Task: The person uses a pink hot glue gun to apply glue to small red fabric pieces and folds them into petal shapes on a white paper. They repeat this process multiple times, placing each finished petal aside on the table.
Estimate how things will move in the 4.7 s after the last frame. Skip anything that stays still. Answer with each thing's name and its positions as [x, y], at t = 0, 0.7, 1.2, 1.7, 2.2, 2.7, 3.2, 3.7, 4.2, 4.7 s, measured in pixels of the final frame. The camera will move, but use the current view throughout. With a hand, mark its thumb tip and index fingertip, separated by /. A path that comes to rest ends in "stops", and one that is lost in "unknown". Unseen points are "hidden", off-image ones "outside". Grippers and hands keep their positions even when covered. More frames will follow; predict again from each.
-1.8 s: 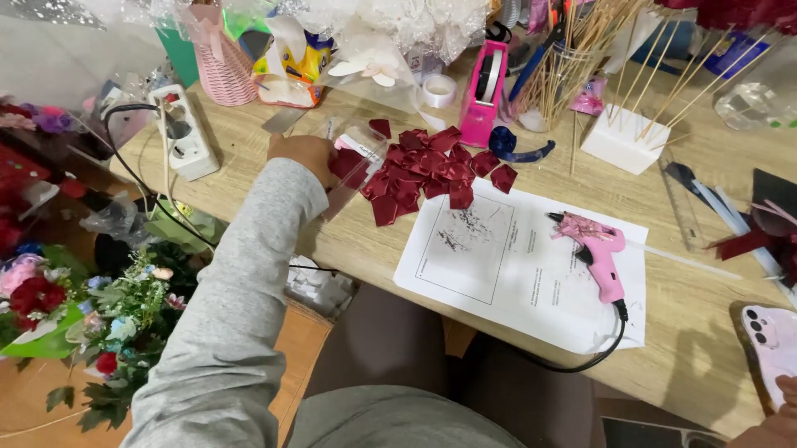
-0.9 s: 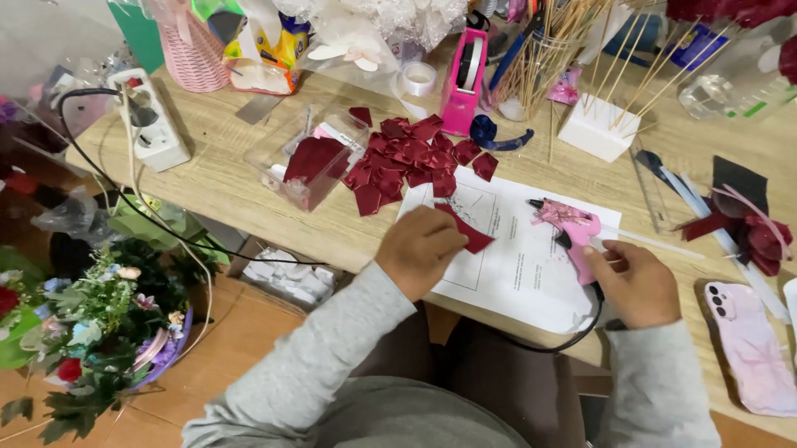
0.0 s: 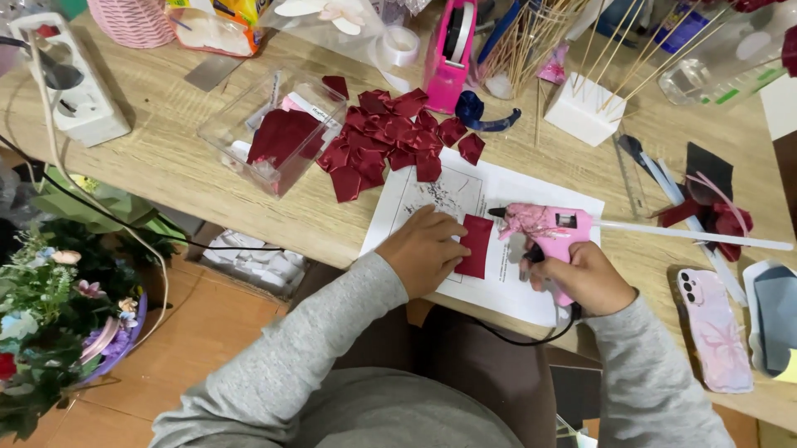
pink hot glue gun: [555, 230] [524, 222] [529, 224] [539, 228] [556, 241] [518, 272] [536, 276] [543, 279] [562, 208] [553, 213]
left hand: [462, 258]/[465, 253] [463, 257]/[464, 253] [463, 258]/[465, 253] [462, 258]/[464, 253] [461, 256]/[468, 242] [457, 254]/[471, 233] [459, 256]/[469, 238] [457, 255]/[466, 243] [455, 255]/[465, 247] [454, 256]/[462, 251]
right hand: [533, 268]/[541, 277] [507, 249]/[514, 249] [504, 247]/[517, 245] [506, 249]/[525, 238] [524, 261]/[541, 241] [480, 299]/[497, 269] [496, 302]/[516, 277] [514, 302]/[520, 280] [555, 229]/[550, 223] [555, 227]/[584, 219]

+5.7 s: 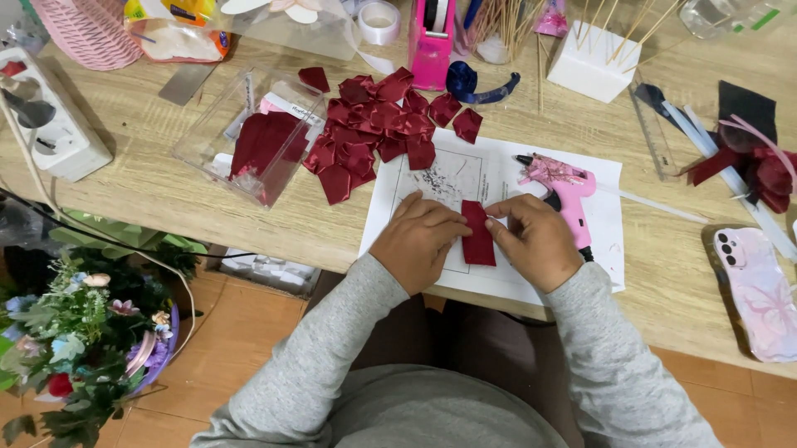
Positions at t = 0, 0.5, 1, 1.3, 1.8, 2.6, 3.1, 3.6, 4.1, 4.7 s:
red fabric piece: [477, 233] [477, 233] [477, 233] [477, 233] [474, 234] [477, 236] [475, 244] [474, 245] [475, 245] [484, 249]
right hand: [489, 223]/[488, 214] [485, 223]/[482, 217] [488, 226]/[484, 212] [486, 224]/[476, 217] [485, 226]/[476, 223] [483, 223]/[480, 201] [482, 225]/[473, 217] [494, 230]/[477, 230] [495, 227]/[473, 228] [506, 231]/[490, 224]

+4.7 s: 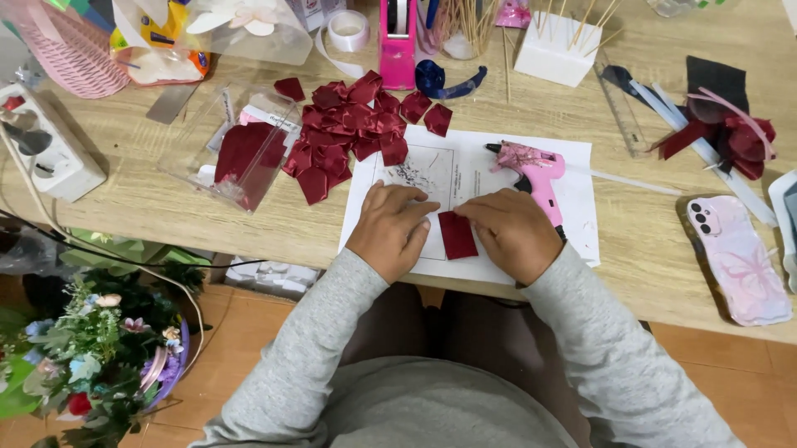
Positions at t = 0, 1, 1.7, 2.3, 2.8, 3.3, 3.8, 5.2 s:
left hand: [426, 222]/[435, 208] [442, 241]/[443, 221] [442, 242]/[441, 221] [439, 239]/[442, 227] [437, 237]/[440, 228] [454, 253]/[442, 226] [446, 242]/[442, 226] [448, 243]/[444, 226]
right hand: [476, 215]/[461, 210] [482, 265]/[475, 244] [468, 272]/[459, 243] [471, 263]/[462, 237] [460, 255]/[455, 230] [463, 241]/[464, 211] [460, 234]/[460, 221] [449, 297]/[459, 262]

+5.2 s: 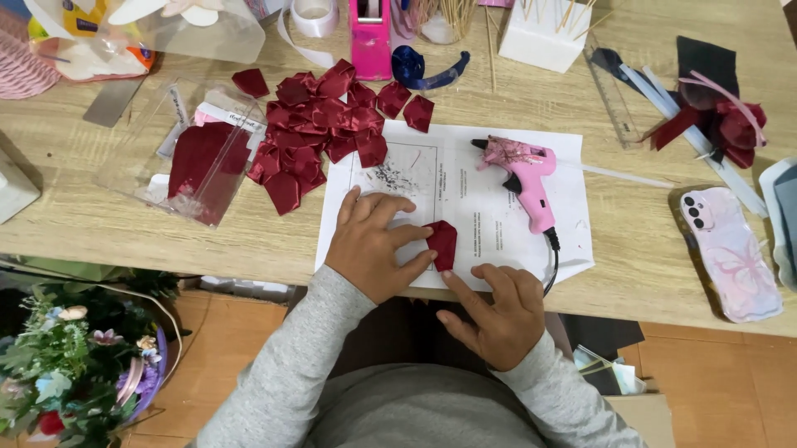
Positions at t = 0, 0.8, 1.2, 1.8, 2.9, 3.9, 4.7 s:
left hand: [435, 253]/[430, 234] [421, 243]/[429, 234] [415, 243]/[430, 229] [420, 249]/[438, 230] [434, 231]/[432, 224] [218, 147]/[188, 156] [200, 118]/[188, 109]
right hand: [438, 313]/[448, 275] [423, 323]/[444, 255] [422, 324]/[439, 254] [422, 321]/[438, 251] [515, 324]/[520, 286] [520, 312]/[519, 280] [546, 259]/[560, 223]

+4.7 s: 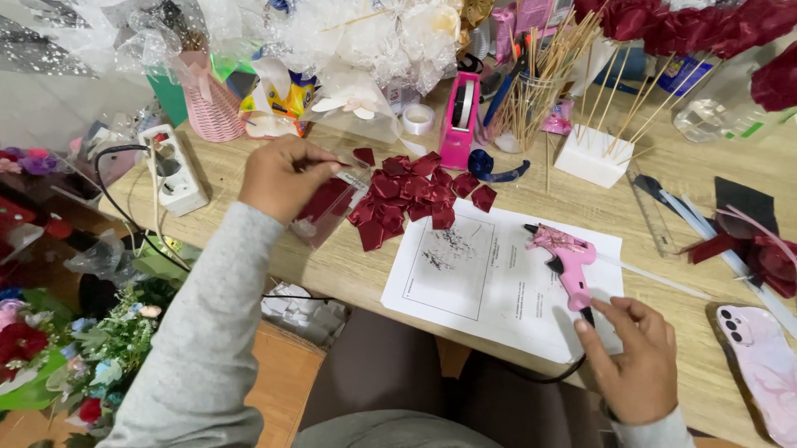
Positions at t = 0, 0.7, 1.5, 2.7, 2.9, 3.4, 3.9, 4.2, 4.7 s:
pink hot glue gun: [570, 254] [593, 245] [540, 259] [549, 258] [549, 258] [560, 258] [528, 294] [523, 293] [542, 294]
red fabric piece: [326, 167] [488, 279] [485, 274] stops
left hand: [341, 173]/[337, 166] [482, 292]/[498, 286] [473, 286]/[475, 278] stops
right hand: [578, 331]/[592, 303] [573, 283]/[590, 274] [526, 287]/[537, 294] [537, 282]/[557, 298] [537, 282]/[557, 298] [542, 285]/[573, 307] [506, 315]/[521, 318] [498, 316]/[516, 308] [510, 316]/[533, 310]

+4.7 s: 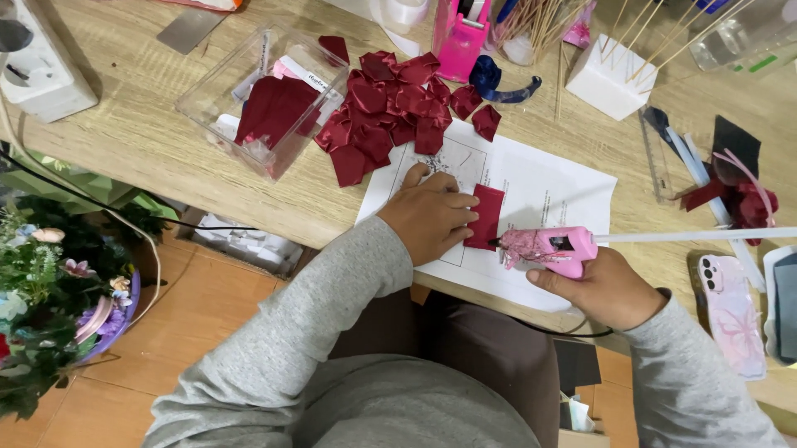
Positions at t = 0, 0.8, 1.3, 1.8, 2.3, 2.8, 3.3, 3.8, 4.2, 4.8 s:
pink hot glue gun: [557, 249] [583, 230] [596, 199] stops
right hand: [517, 272]/[536, 260] [557, 258]/[566, 264] [580, 212]/[616, 248] [531, 219]/[543, 202] [497, 219]/[499, 201] [495, 213]/[488, 203] [494, 213]/[486, 204] [491, 219]/[483, 210] [499, 208]/[501, 192] [485, 208]/[483, 191]

